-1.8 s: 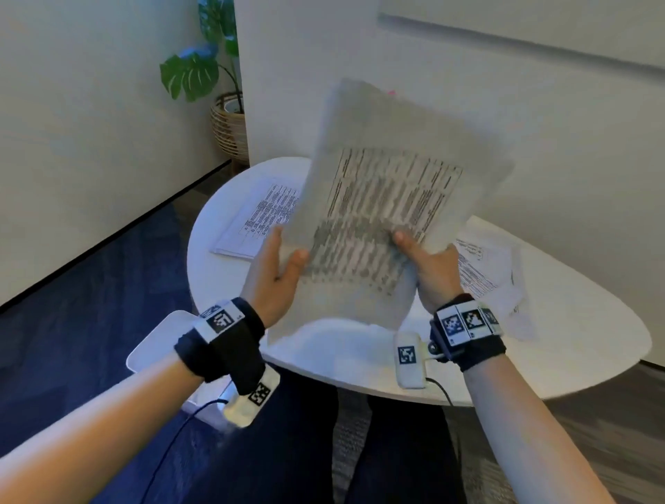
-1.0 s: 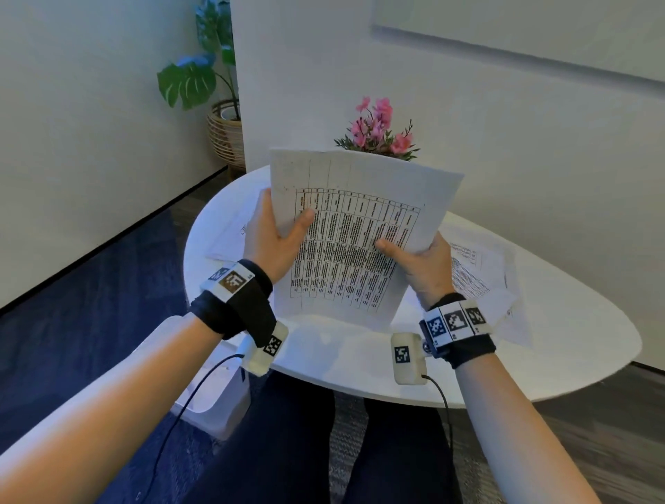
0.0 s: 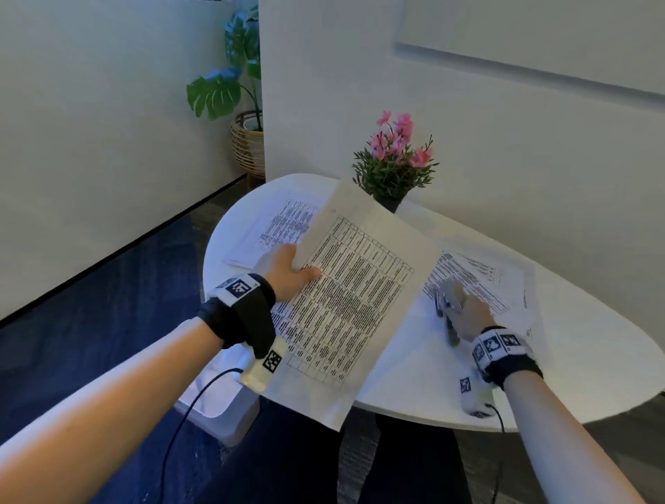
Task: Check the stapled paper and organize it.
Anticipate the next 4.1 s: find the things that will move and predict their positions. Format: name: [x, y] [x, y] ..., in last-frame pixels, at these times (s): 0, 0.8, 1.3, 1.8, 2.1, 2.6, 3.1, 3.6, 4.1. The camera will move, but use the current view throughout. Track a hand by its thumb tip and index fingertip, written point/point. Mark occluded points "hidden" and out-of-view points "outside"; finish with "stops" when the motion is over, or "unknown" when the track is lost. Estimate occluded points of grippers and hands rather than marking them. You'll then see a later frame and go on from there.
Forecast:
stack of printed paper: [341, 301] [356, 328] [343, 343] [323, 277] [324, 232] [295, 218] [293, 230] stops
gray stapler: [450, 307] [459, 197] [432, 214] [406, 309] hidden hidden hidden [420, 321] [420, 321]
stack of printed paper: [470, 286] [470, 286] [470, 286] [470, 286] [470, 286] [470, 286] [470, 286] [470, 286] [447, 285]
left hand: [321, 268]/[310, 265] [358, 285]/[348, 278] [341, 289]/[332, 279] [301, 245]/[295, 241] [283, 217]/[277, 210] [226, 292]/[214, 279] [230, 315]/[215, 296] stops
right hand: [447, 306]/[459, 311] [444, 164]/[444, 171] [414, 205]/[425, 215] [409, 316]/[416, 315] [387, 244]/[352, 261] [332, 241]/[335, 239] [319, 252]/[325, 256] [369, 238]/[382, 235] [447, 292]/[491, 273]

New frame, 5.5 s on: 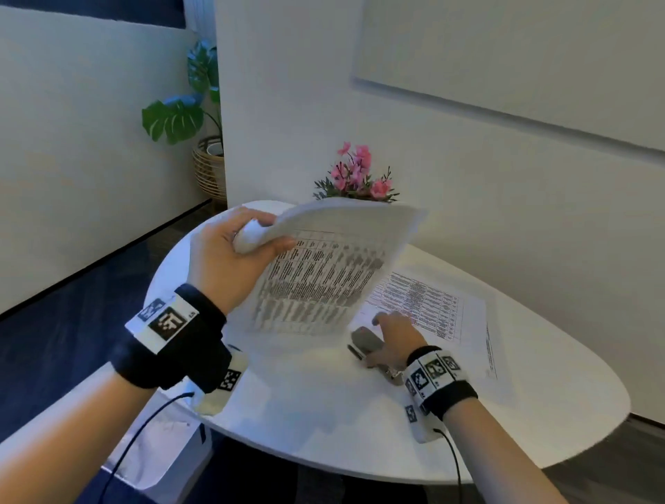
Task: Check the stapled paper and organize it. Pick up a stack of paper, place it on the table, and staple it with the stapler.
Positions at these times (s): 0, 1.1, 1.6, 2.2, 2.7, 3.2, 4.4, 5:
gray stapler: [374, 351] [364, 371] [355, 354] [345, 343] [337, 351] [325, 328] [323, 365] [410, 367]
stack of printed paper: [317, 275] [347, 461] [354, 471] [354, 467] [354, 461] [354, 456] [352, 447] [352, 447]
left hand: [295, 236]/[281, 225] [341, 419]/[336, 365] [344, 426]/[338, 365] [337, 422]/[326, 357] [336, 419]/[320, 352] [337, 415]/[319, 347] [204, 344]/[208, 349] [189, 384]/[183, 375]
right hand: [361, 359]/[373, 325] [362, 369]/[375, 358] [356, 358]/[368, 351] [348, 346]/[362, 335] [348, 357]/[358, 344] [332, 332]/[350, 321] [343, 377]/[342, 348] [420, 363]/[432, 353]

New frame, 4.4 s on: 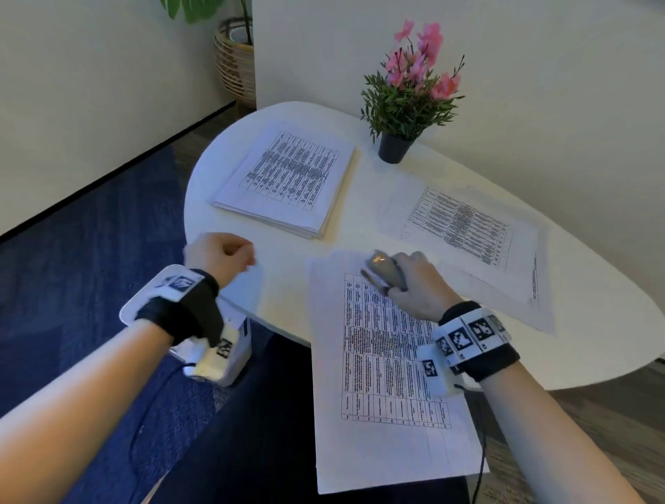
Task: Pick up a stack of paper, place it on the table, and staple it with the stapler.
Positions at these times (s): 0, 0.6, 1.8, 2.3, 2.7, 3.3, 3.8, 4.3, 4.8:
gray stapler: [387, 273] [470, 286] [494, 308] [494, 308] [494, 308] [494, 308] [476, 294] [633, 177] [576, 129]
stack of printed paper: [390, 353] [390, 353] [375, 338] [421, 189] [412, 201] [408, 190] [352, 231] [354, 257] [366, 261]
left hand: [250, 247]/[254, 253] [238, 284]/[230, 275] [368, 289]/[353, 248] [388, 121]/[355, 90] [378, 128]/[338, 73] [349, 146]/[340, 132] [338, 162]/[333, 163] [364, 190]/[360, 189] [389, 193]/[387, 192]
right hand: [389, 291]/[388, 263] [465, 285]/[478, 276] [374, 311]/[417, 300] [471, 184]/[478, 170] [457, 192]/[471, 173] [454, 198]/[463, 185] [464, 290]/[489, 301] [560, 171]/[616, 179] [537, 97]/[529, 103]

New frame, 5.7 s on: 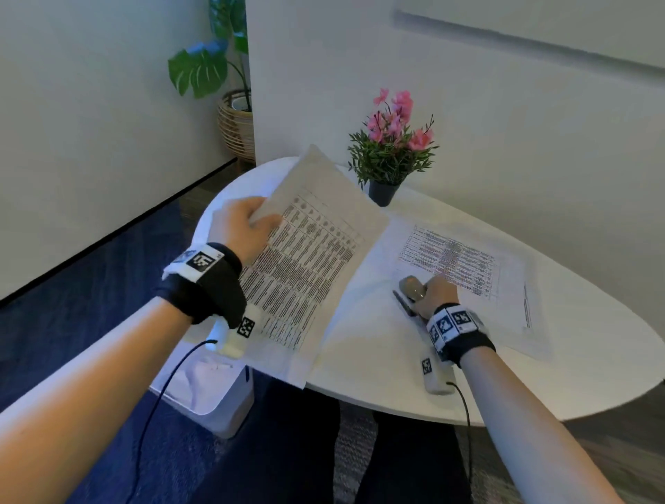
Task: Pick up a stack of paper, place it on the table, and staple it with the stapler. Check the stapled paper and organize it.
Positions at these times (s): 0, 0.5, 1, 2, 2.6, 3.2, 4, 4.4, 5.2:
gray stapler: [414, 296] hidden hidden [422, 311] [422, 311] [422, 311] [429, 305] [467, 298] [419, 312]
stack of printed paper: [296, 268] [268, 210] [282, 215] [286, 221] stops
stack of printed paper: [452, 264] [452, 264] [452, 264] [452, 263] [460, 260] [351, 240] [347, 325] [326, 285] [328, 296]
left hand: [278, 212]/[278, 217] [213, 177]/[214, 175] [217, 298]/[200, 281] [217, 305]/[206, 291] [217, 302]/[206, 288] [290, 234]/[237, 190] [304, 282]/[310, 261] [286, 289]/[262, 253] [266, 287]/[224, 267]
right hand: [411, 303]/[423, 304] [341, 251]/[335, 255] [327, 248]/[325, 244] [482, 304]/[518, 311] [512, 294]/[517, 297] [454, 226]/[461, 222] [424, 307]/[434, 321] [447, 312]/[455, 312] [408, 325]/[414, 328]

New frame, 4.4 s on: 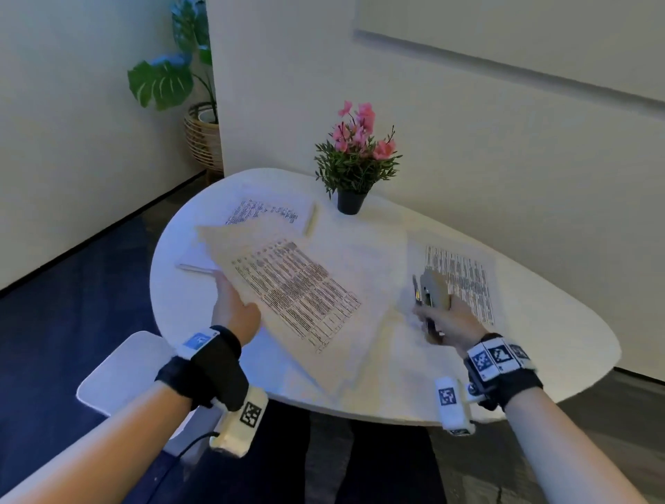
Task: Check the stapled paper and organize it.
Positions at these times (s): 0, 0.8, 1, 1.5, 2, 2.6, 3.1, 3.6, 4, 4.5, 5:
gray stapler: [433, 299] [390, 316] [389, 326] [359, 319] [376, 314] [360, 305] [353, 295] [376, 299] [376, 309] [369, 297] [366, 286]
stack of printed paper: [296, 294] [299, 305] [306, 320] [318, 378] [334, 394] [328, 403] [332, 397] [332, 397] [327, 394] stops
left hand: [252, 299]/[227, 264] [233, 299]/[188, 280] [225, 318]/[219, 304] [243, 323]/[233, 300] [351, 350]/[339, 305] [351, 353]/[339, 307] [353, 351]/[339, 307] [351, 356]/[350, 311] [355, 367]/[356, 313] [355, 366]/[356, 310] [354, 323]/[341, 291]
right hand: [414, 314]/[422, 313] [378, 329]/[384, 331] [379, 338]/[384, 343] [357, 336]/[366, 323] [373, 320]/[389, 326] [359, 312]/[374, 304] [348, 290]/[360, 295] [374, 302]/[390, 296] [381, 312]/[392, 313] [370, 299]/[382, 297] [365, 291]/[377, 285]

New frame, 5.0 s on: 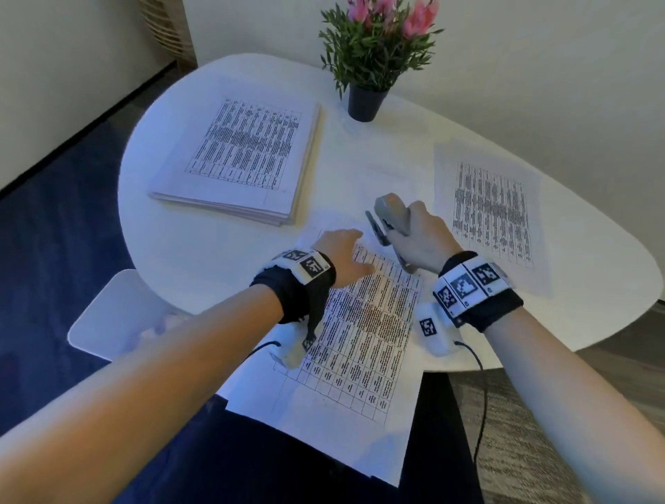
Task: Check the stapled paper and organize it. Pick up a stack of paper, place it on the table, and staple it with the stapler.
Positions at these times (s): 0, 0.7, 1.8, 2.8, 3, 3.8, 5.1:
gray stapler: [395, 223] [374, 293] [496, 310] [496, 310] [496, 310] [496, 310] outside
stack of printed paper: [343, 343] [340, 347] [347, 328] [340, 308] [366, 208] [384, 209] [339, 246]
left hand: [377, 266]/[359, 226] [349, 291]/[340, 283] [187, 281]/[186, 283] [313, 323]/[282, 273] [311, 246]/[270, 191] [285, 79]/outside [317, 165]/[299, 186]
right hand: [389, 227]/[404, 219] [381, 295]/[360, 282] [395, 327]/[414, 296] [362, 309]/[379, 289] [389, 233]/[417, 201] [433, 181]/[452, 149] [644, 81]/[624, 115]

